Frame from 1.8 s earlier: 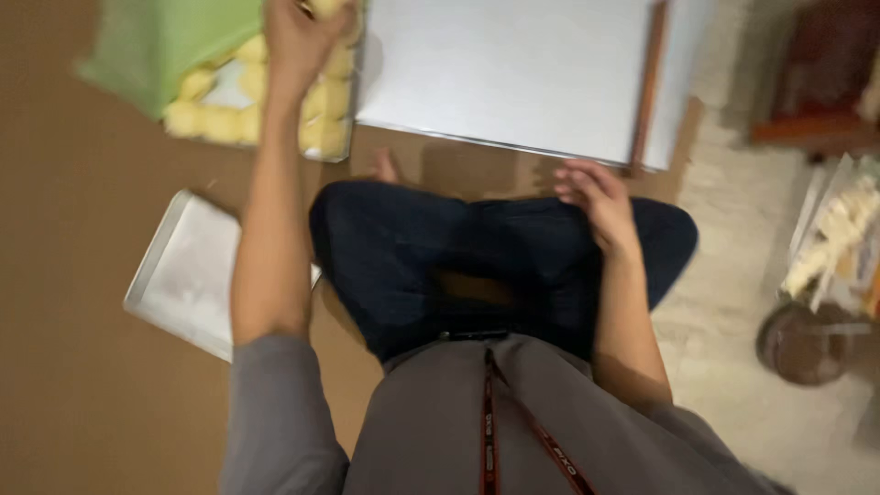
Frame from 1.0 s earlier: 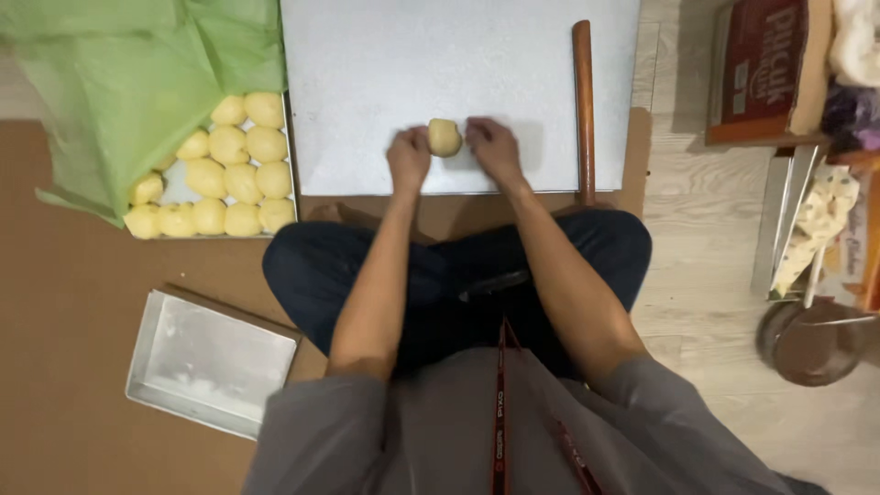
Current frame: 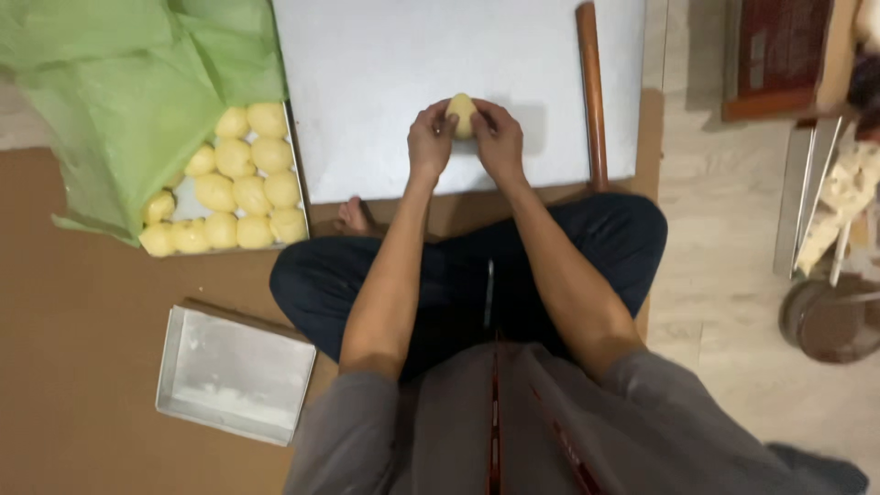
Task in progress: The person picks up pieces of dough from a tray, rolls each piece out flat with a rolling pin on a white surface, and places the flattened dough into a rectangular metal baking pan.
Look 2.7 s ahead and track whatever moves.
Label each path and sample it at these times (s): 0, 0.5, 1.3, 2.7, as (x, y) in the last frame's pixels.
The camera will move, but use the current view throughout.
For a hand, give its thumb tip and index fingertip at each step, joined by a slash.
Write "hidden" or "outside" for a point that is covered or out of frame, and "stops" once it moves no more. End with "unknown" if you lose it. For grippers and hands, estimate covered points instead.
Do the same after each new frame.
yellow dough piece: (461, 114) (455, 107) (370, 106) (466, 99)
left hand: (453, 116)/(450, 101) (474, 116)/(429, 95) (378, 110)/(365, 106) (446, 106)/(443, 100)
right hand: (476, 115)/(471, 102) (515, 107)/(522, 82) (462, 146)/(456, 95) (488, 97)/(489, 88)

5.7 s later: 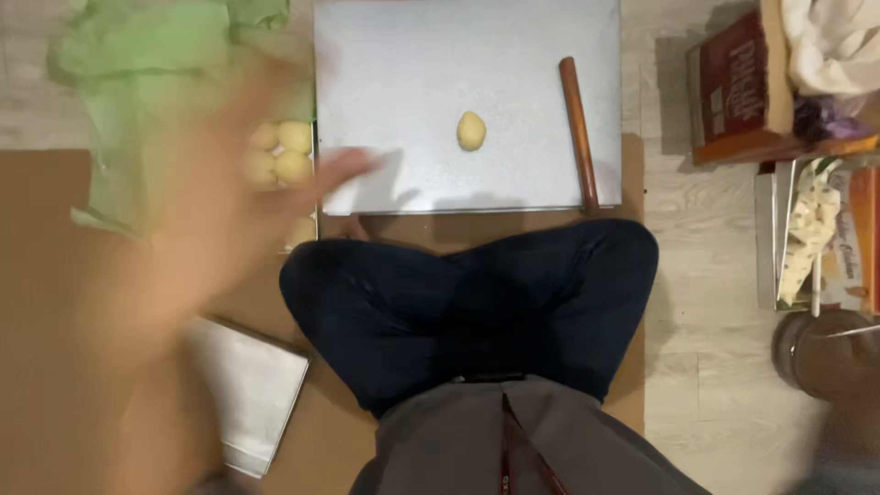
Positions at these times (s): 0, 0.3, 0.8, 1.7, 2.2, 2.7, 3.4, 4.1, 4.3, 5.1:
wooden rolling pin: (577, 133) (577, 133) (578, 140) (485, 120) (478, 99) (477, 80) (481, 113) (488, 158) (489, 168) (480, 168)
left hand: (404, 159)/(376, 105) (445, 135)/(437, 131) (484, 173)/(474, 138) (449, 89)/(432, 55) (444, 82)/(421, 55) (448, 76)/(425, 52) (452, 96)/(426, 72) (459, 173)/(439, 144) (459, 195)/(441, 163) (461, 161)/(436, 134)
right hand: (753, 155)/(723, 146) (500, 131)/(496, 129) (563, 171)/(589, 155) (494, 82)/(498, 52) (485, 70)/(484, 46) (482, 62)/(482, 43) (494, 94)/(496, 75) (497, 173)/(502, 140) (505, 193)/(504, 156) (491, 156)/(498, 127)

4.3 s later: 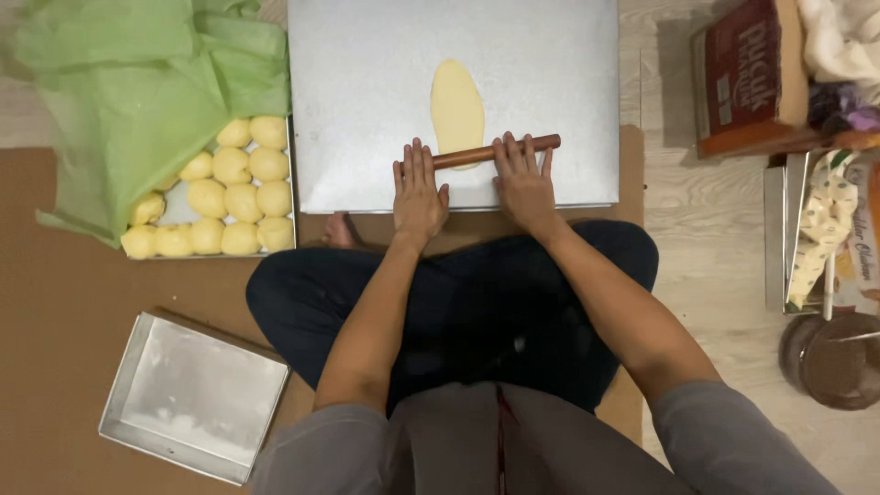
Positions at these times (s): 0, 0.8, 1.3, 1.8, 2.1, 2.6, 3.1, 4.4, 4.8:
wooden rolling pin: (478, 154) (467, 151) (470, 182) (562, 106) (568, 98) (455, 131) (460, 156) (448, 35) (520, 47)
rectangular metal baking pan: (194, 397) (194, 397) (194, 397) (197, 383) (197, 372) (189, 387) stops
left hand: (446, 183)/(426, 149) (447, 147)/(421, 118) (434, 209)/(392, 167) (280, 361)/(262, 371) (202, 445)/(177, 485) (430, 104)/(401, 75) (437, 139)/(413, 111) outside (417, 93)/(396, 66)
right hand: (495, 180)/(493, 141) (479, 141)/(487, 109) (512, 183)/(508, 166) (567, 150)/(579, 133) (568, 150)/(574, 135) (491, 127)/(488, 93) (477, 145)/(485, 114) outside (531, 95)/(545, 70)

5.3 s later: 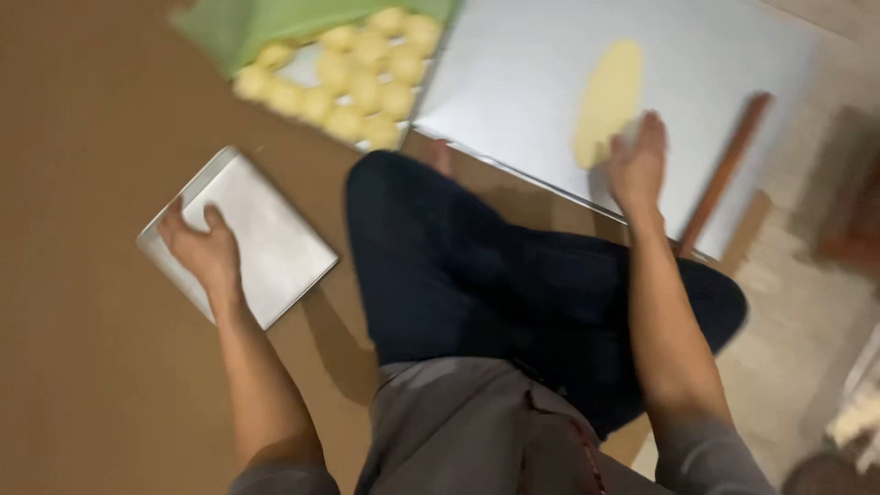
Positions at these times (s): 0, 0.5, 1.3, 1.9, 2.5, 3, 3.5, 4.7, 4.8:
wooden rolling pin: (723, 175) (723, 175) (723, 173) (722, 172) (326, 88) (316, 288) (293, 127) (444, 63) (444, 61)
rectangular metal baking pan: (239, 245) (238, 230) (781, 206) (777, 378) (749, 161) (757, 157) stops
left hand: (212, 210)/(182, 202) (214, 298)/(206, 302) (642, 265)/(647, 245) (713, 197)/(705, 172) (347, 135)/(316, 112) (334, 304)/(313, 300) (301, 159)/(281, 148) (470, 60)/(463, 43) (511, 61)/(513, 50)
right hand: (617, 144)/(647, 119) (616, 191)/(635, 175) (769, 329)/(780, 322) (786, 463)/(780, 456) (822, 212)/(823, 224) (808, 194)/(829, 180) (696, 195)/(710, 177) (668, 109)/(673, 93) (662, 78)/(665, 66)

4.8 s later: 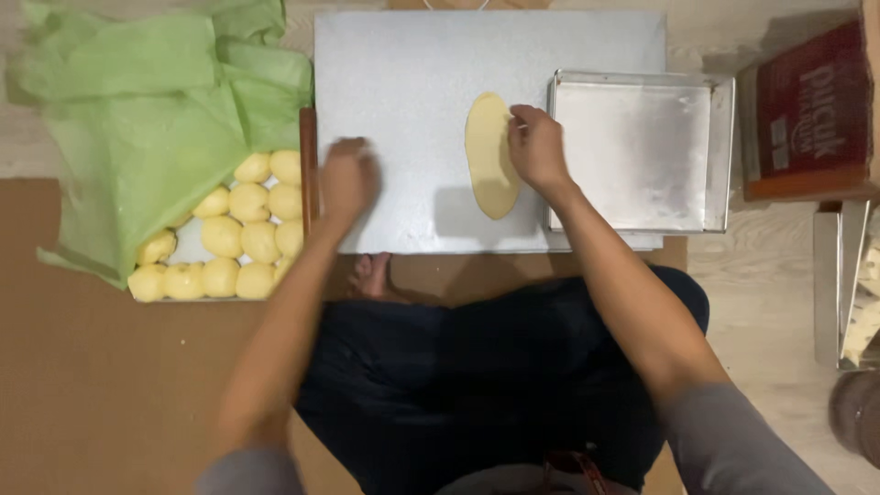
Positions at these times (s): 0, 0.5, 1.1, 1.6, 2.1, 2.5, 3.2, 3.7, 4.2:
yellow dough piece: (491, 155) (491, 162) (535, 203) (666, 100) (635, 118) (591, 135) (578, 123) (578, 117) (576, 114)
left hand: (373, 163)/(370, 152) (474, 115)/(471, 107) (522, 186)/(519, 163) (643, 90)/(636, 88) (606, 75)/(619, 100) (567, 114)/(576, 106) (553, 94)/(558, 96) (572, 120)/(566, 90) (555, 145)/(555, 145)
right hand: (514, 123)/(512, 110) (492, 112)/(497, 103) (550, 182)/(546, 164) (682, 92)/(672, 90) (663, 97)/(635, 99) (618, 98)/(598, 104) (590, 94)/(596, 89) (584, 117)/(582, 89) (574, 151)/(576, 153)

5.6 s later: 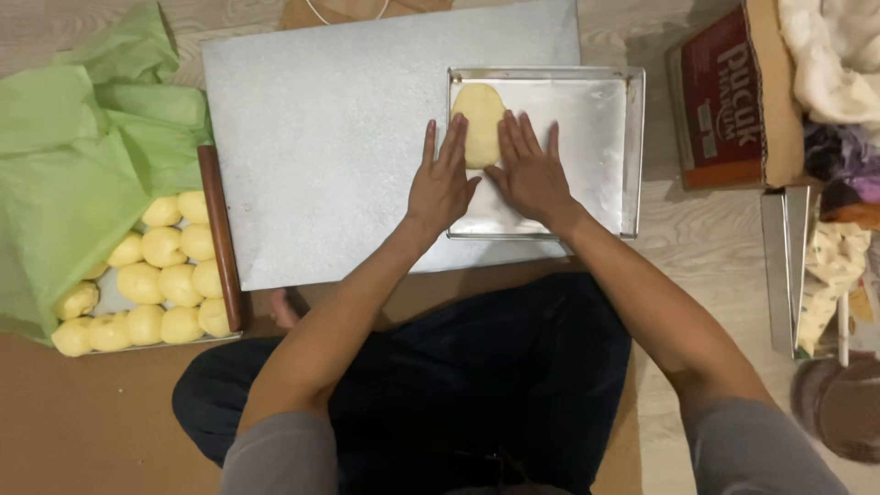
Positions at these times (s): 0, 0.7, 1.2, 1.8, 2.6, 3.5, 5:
yellow dough piece: (478, 125) (482, 123) (496, 135) stops
rectangular metal baking pan: (546, 153) (546, 153) (546, 150) (579, 148) (606, 128) stops
yellow dough piece: (139, 283) (139, 283) (139, 283) (139, 283) (158, 270) (399, 206) (391, 187)
left hand: (484, 181)/(458, 151) (476, 139)/(460, 110) (453, 161)/(437, 136) (375, 199)/(359, 180) (161, 253)/(139, 263) (406, 213)/(389, 192) (372, 181)/(378, 171)
right hand: (487, 166)/(504, 126) (546, 113)/(535, 98) (541, 119)/(533, 111) (512, 156)/(516, 116) (352, 277)/(343, 251) (451, 236)/(451, 213) (407, 172)/(399, 162)

